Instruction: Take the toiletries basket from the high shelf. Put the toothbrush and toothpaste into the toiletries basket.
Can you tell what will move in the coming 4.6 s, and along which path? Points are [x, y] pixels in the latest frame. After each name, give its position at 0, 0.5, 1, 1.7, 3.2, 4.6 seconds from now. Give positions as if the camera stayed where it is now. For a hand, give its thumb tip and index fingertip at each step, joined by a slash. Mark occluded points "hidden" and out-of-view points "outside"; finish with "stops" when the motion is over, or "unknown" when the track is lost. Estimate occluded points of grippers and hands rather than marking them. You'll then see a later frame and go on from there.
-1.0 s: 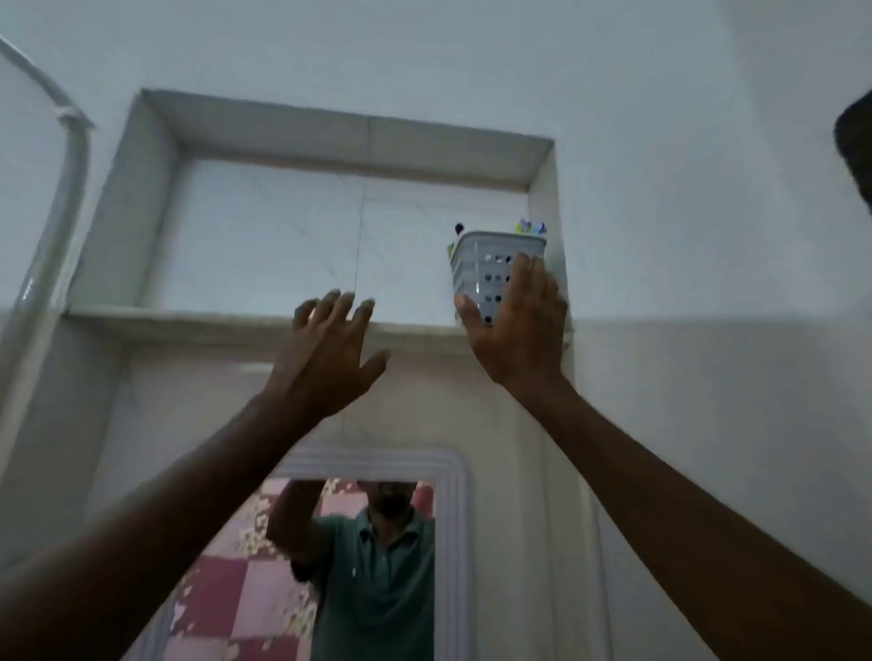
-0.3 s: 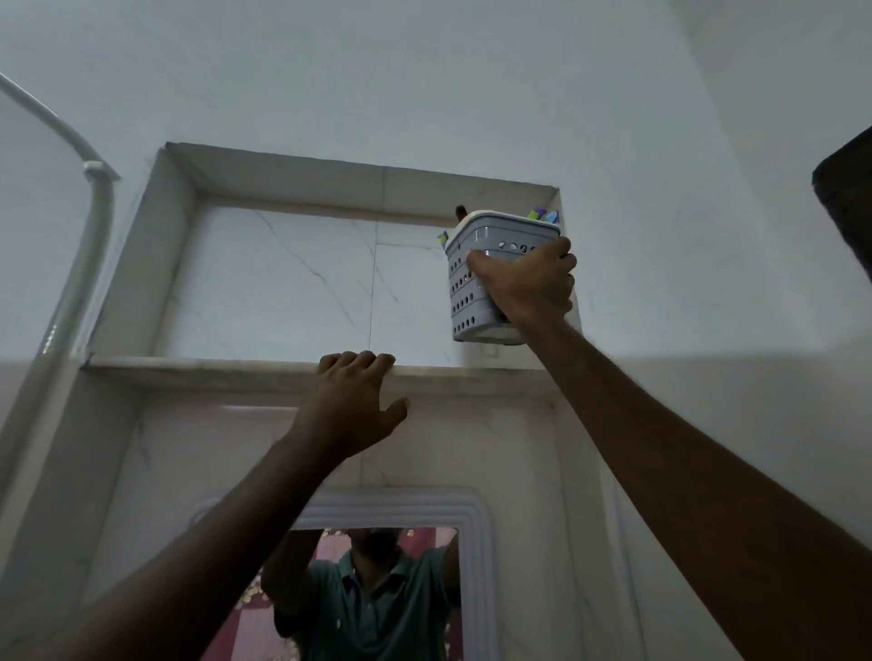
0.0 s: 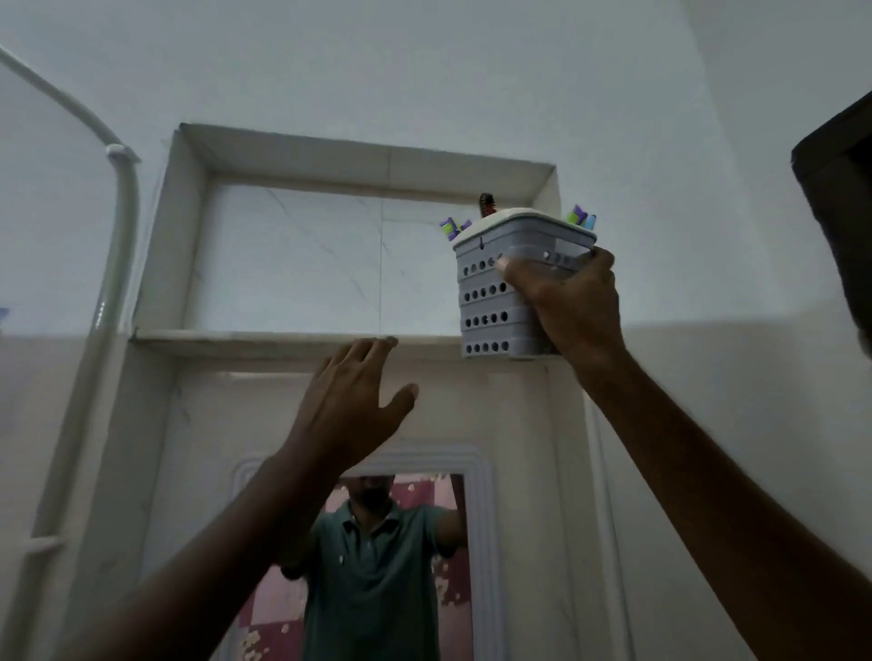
gray perforated toiletries basket: [520, 286] outside outside outside outside outside
left hand: [417, 383]/[395, 338] outside outside outside outside outside
right hand: [499, 262]/[566, 248] outside outside outside outside outside

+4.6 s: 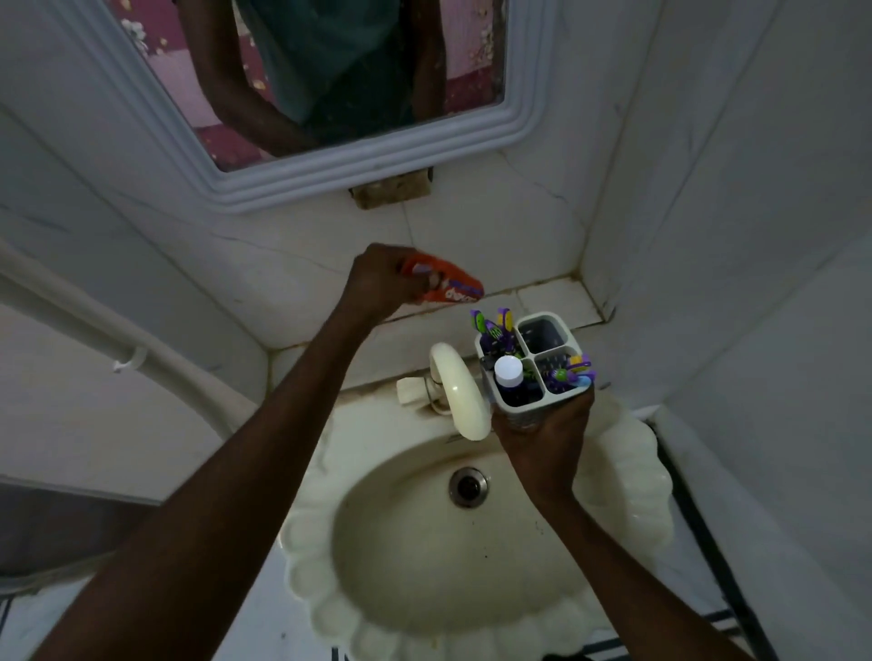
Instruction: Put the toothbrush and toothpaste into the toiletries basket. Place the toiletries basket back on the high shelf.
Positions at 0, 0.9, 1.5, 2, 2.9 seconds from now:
gray perforated toiletries basket: [533, 371] [538, 359] outside hidden hidden
orange-red toothpaste tube: [441, 278] [542, 317] hidden hidden hidden
red and blue tube with white cap: [512, 380] [518, 373] outside hidden hidden
left hand: [437, 278]/[432, 266] [494, 276]/[500, 265] outside unknown
right hand: [488, 406]/[574, 369] [495, 409]/[578, 357] outside unknown

